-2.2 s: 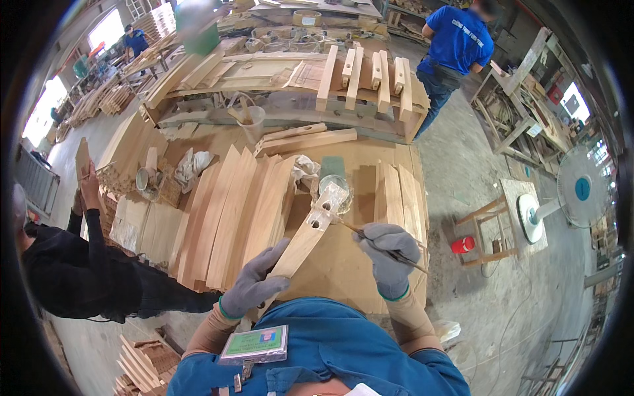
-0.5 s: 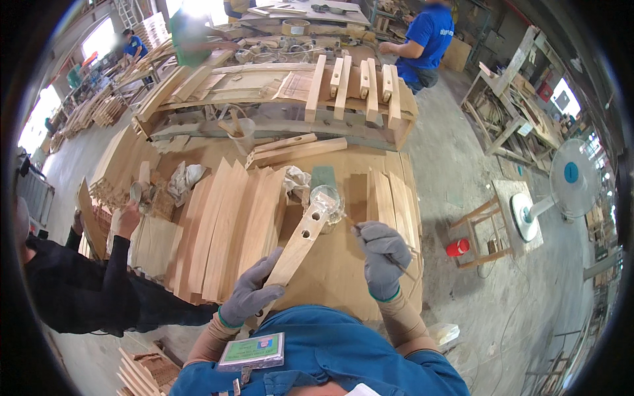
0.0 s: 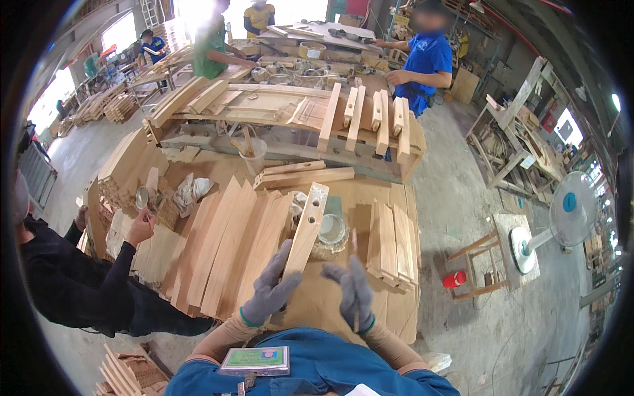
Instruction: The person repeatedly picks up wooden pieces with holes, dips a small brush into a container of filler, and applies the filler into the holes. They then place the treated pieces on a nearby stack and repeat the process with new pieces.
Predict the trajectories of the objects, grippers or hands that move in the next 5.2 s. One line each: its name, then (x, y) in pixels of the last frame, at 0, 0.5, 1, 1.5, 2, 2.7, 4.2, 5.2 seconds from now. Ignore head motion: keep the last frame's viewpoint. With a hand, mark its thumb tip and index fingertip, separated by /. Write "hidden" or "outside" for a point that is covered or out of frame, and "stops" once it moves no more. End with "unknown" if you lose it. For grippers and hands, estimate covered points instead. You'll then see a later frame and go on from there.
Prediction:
short wooden piece with holes: (304, 236) (316, 177) (325, 95) (322, 100) (322, 100) (322, 100) (368, 101) (360, 108)
small brush: (355, 277) (350, 202) (324, 105) (360, 95) (408, 120) (364, 108) (366, 115) (375, 288)
long wooden piece: (329, 116) (329, 116) (329, 116) (329, 116) (329, 116) (329, 116) (373, 125) (365, 125)
pair of stacked wooden pieces: (354, 114) (354, 114) (354, 114) (354, 114) (354, 114) (359, 106) (386, 120) (386, 120)
pair of stacked wooden pieces: (380, 117) (380, 117) (380, 117) (375, 112) (402, 114) (405, 123) stops
left hand: (297, 276)/(287, 246) (281, 208)/(272, 192) (284, 234)/(270, 215) (282, 236)/(267, 215) (280, 238)/(266, 217) (279, 241)/(265, 219) (283, 238)/(269, 215) (276, 310)/(261, 286)
right hand: (338, 284)/(344, 262) (324, 226)/(340, 195) (315, 107)/(325, 96) (350, 99)/(362, 93) (398, 123)/(404, 122) (355, 110)/(359, 111) (359, 116)/(366, 110) (360, 290)/(365, 277)

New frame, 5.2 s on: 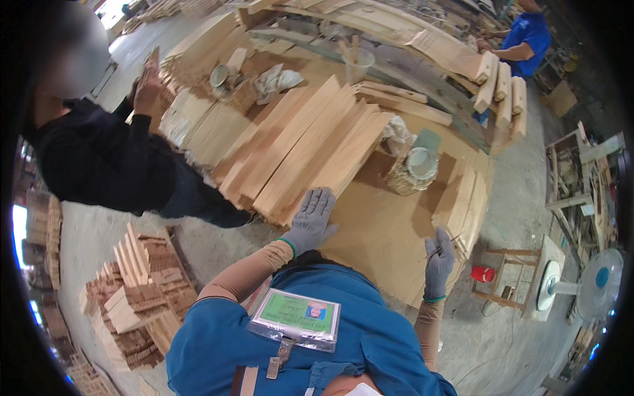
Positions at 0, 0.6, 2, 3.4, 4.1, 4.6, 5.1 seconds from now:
small brush: (441, 246) (407, 229) (451, 184) (359, 39) (384, 25) (397, 71) hidden
white rag: (396, 134) (396, 134) (398, 140) (343, 121) (342, 120) (345, 114) (361, 71)
flat wooden stirring stick: (355, 51) (355, 51) (355, 51) (355, 52) (371, 44) (387, 63) (376, 110)
left hand: (336, 227)/(332, 196) (272, 206)/(263, 187) (405, 138)/(404, 132) (348, 139)/(352, 118) (348, 138)/(351, 116) (350, 133)/(354, 115) (369, 69)/(368, 65)
right hand: (428, 240)/(437, 230) (391, 229)/(397, 217) (449, 188)/(449, 186) (359, 42)/(356, 38) (384, 37)/(383, 39) (401, 65)/(401, 66) (380, 116)/(377, 107)

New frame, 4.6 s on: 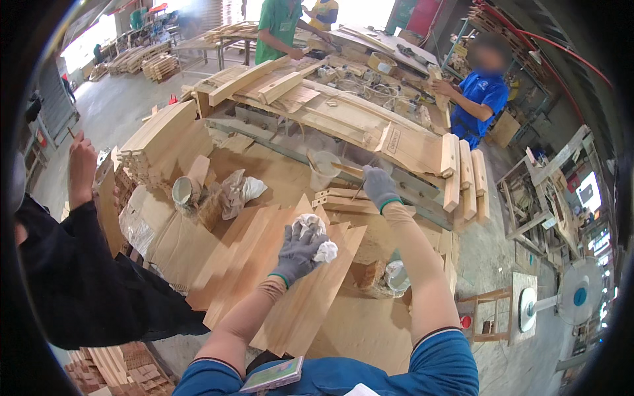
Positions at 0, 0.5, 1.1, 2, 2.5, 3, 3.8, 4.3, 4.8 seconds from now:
small brush: (364, 181) hidden hidden (343, 355) (350, 352) (357, 350) (345, 326) (422, 356) (473, 346)
white rag: (315, 236) (344, 212) (300, 235) (270, 250) (311, 262) (287, 255) (303, 261) (352, 209) (401, 232)
flat wooden stirring stick: (352, 171) (355, 247) (336, 314) (315, 314) (331, 318) (324, 333) (335, 320) (414, 323) (448, 320)
left hand: (324, 257)/(325, 237) (354, 216)/(352, 210) (309, 239)/(308, 235) (273, 264)/(285, 256) (336, 278)/(320, 265) (306, 275)/(296, 258) (325, 281)/(308, 265) (374, 218)/(378, 208) (399, 231)/(402, 226)
right hand: (368, 175)/(367, 175) (362, 254)/(357, 244) (352, 328)/(346, 310) (332, 345)/(324, 342) (330, 321)/(337, 316) (342, 354)/(350, 351) (333, 335)/(340, 333) (416, 351)/(419, 343) (452, 345)/(456, 340)

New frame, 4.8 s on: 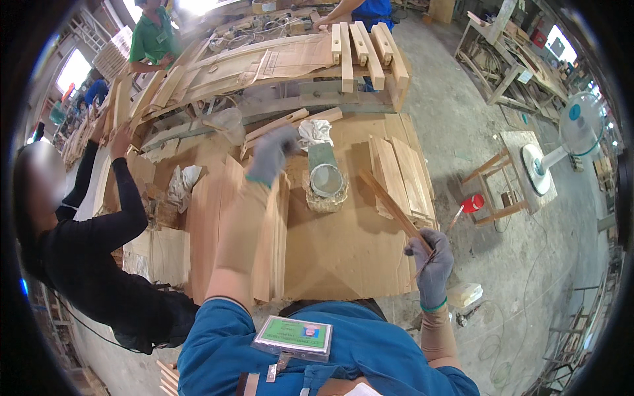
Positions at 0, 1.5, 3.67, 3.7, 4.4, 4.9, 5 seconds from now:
small brush: (443, 236) (427, 212) (290, 270) (290, 260) (284, 286) (300, 198) (285, 239)
flat wooden stirring stick: (395, 211) (423, 210) (352, 322) (350, 316) (332, 318) (349, 275) (336, 296)
filler can with green flap: (326, 178) (307, 178) (287, 244) (289, 243) (274, 220) (269, 193) (265, 193)
left hand: (285, 138)/(290, 133) (287, 162)/(294, 163) (275, 215)/(289, 191) (276, 213)/(289, 189) (256, 177)/(266, 161) (233, 159)/(240, 137) (230, 159)/(237, 135)
right hand: (411, 241)/(416, 233) (420, 217)/(418, 206) (336, 324)/(331, 315) (335, 318)/(331, 310) (338, 310)/(318, 309) (333, 272)/(308, 272) (337, 281)/(311, 283)

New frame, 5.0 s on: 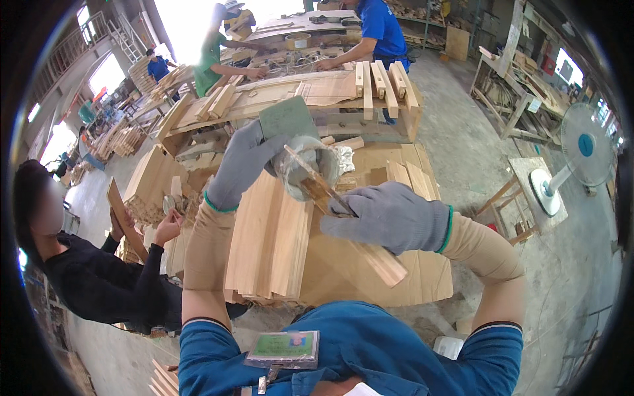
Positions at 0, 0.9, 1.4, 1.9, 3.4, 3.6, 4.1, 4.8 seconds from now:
small brush: (320, 180) (346, 154) (348, 161) (353, 156) (373, 211) (416, 205) (430, 202) (385, 171)
flat wooden stirring stick: (352, 230) (373, 214) (369, 218) (370, 213) (359, 241) (395, 208) (413, 190) (369, 155)
filler can with green flap: (306, 164) (308, 157) (312, 159) (306, 157) (299, 159) (306, 160) (346, 186) (347, 190)
left hand: (285, 138)/(290, 127) (279, 127)/(283, 118) (281, 134)/(286, 122) (282, 129)/(286, 116) (276, 155)/(282, 148) (285, 154)/(289, 148) (332, 174)/(332, 172) (315, 207)/(314, 205)
right hand: (352, 220)/(334, 214) (359, 209)/(341, 199) (356, 212)/(334, 205) (366, 204)/(340, 194) (370, 251)/(355, 239) (399, 218)/(394, 205) (421, 201)/(419, 195) (372, 172)/(371, 170)

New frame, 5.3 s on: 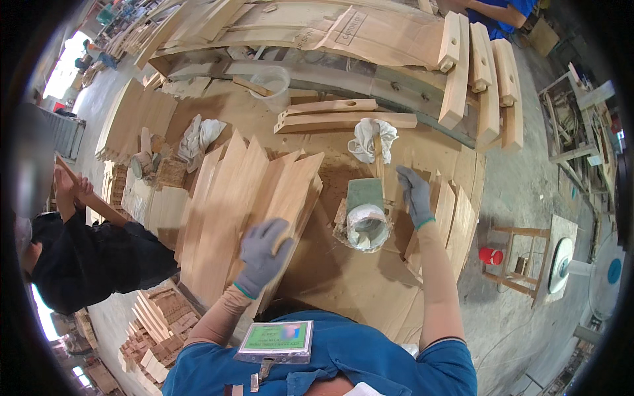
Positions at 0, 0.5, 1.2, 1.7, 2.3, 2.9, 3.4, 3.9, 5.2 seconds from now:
small brush: (409, 188) (432, 300) (404, 327) (426, 303) (409, 244) (407, 258) (406, 271) (402, 277) (385, 371)
long wooden piece with holes: hidden hidden (284, 257) (283, 277) (295, 277) (297, 277) (296, 279) (284, 281) (300, 322)
left hand: (287, 241)/(279, 222) (244, 253)/(207, 222) (265, 271)/(235, 246) (282, 301)/(284, 274) (293, 292)/(298, 278) (296, 290)/(300, 277) (297, 290)/(300, 276) (281, 301)/(283, 281) (278, 366)/(287, 330)
right hand: (401, 177)/(398, 169) (430, 279)/(431, 268) (401, 307)/(402, 293) (418, 300)/(419, 291) (399, 240)/(400, 238) (398, 253)/(400, 251) (391, 257)/(394, 256) (391, 263)/(393, 264) (377, 367)/(387, 373)

